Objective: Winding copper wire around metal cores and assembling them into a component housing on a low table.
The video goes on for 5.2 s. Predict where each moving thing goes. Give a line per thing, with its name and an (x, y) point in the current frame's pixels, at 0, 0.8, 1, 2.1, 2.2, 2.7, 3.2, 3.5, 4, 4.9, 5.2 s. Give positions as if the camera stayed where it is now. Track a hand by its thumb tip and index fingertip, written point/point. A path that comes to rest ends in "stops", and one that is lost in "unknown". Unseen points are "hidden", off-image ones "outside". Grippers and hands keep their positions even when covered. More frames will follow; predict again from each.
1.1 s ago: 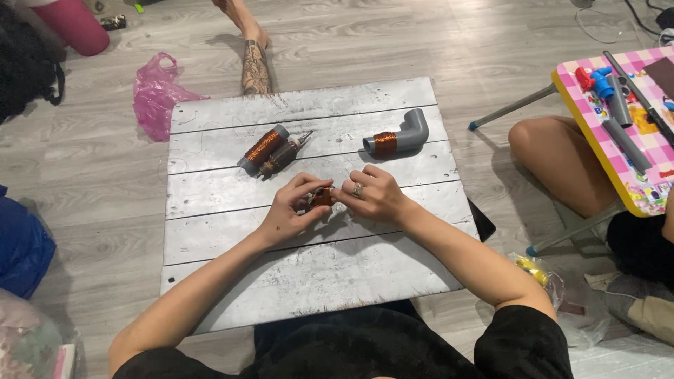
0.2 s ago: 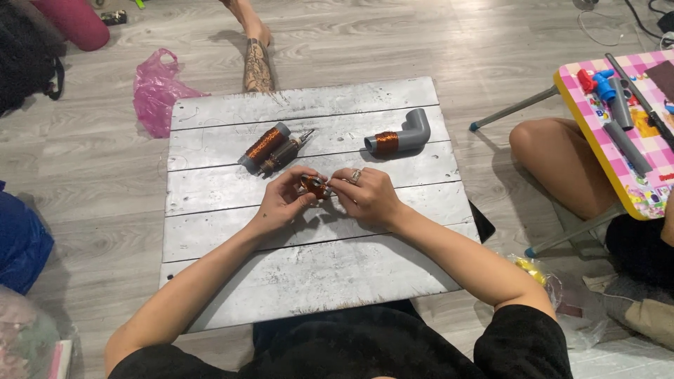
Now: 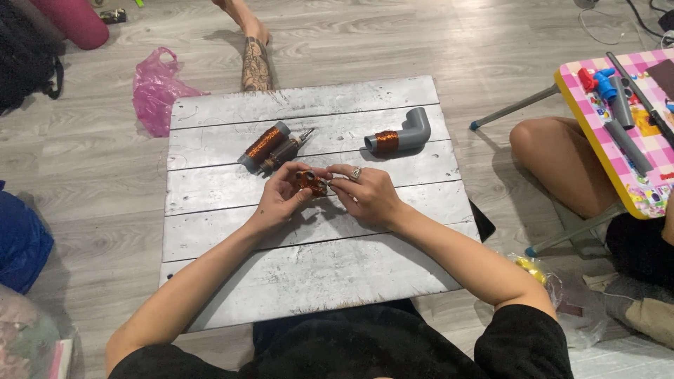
left hand: (317, 191)/(315, 168) (309, 183)/(297, 165) (317, 188)/(302, 169) (324, 193)/(304, 175) stops
right hand: (332, 184)/(333, 184) (330, 196)/(325, 187) (333, 198)/(328, 189) stops

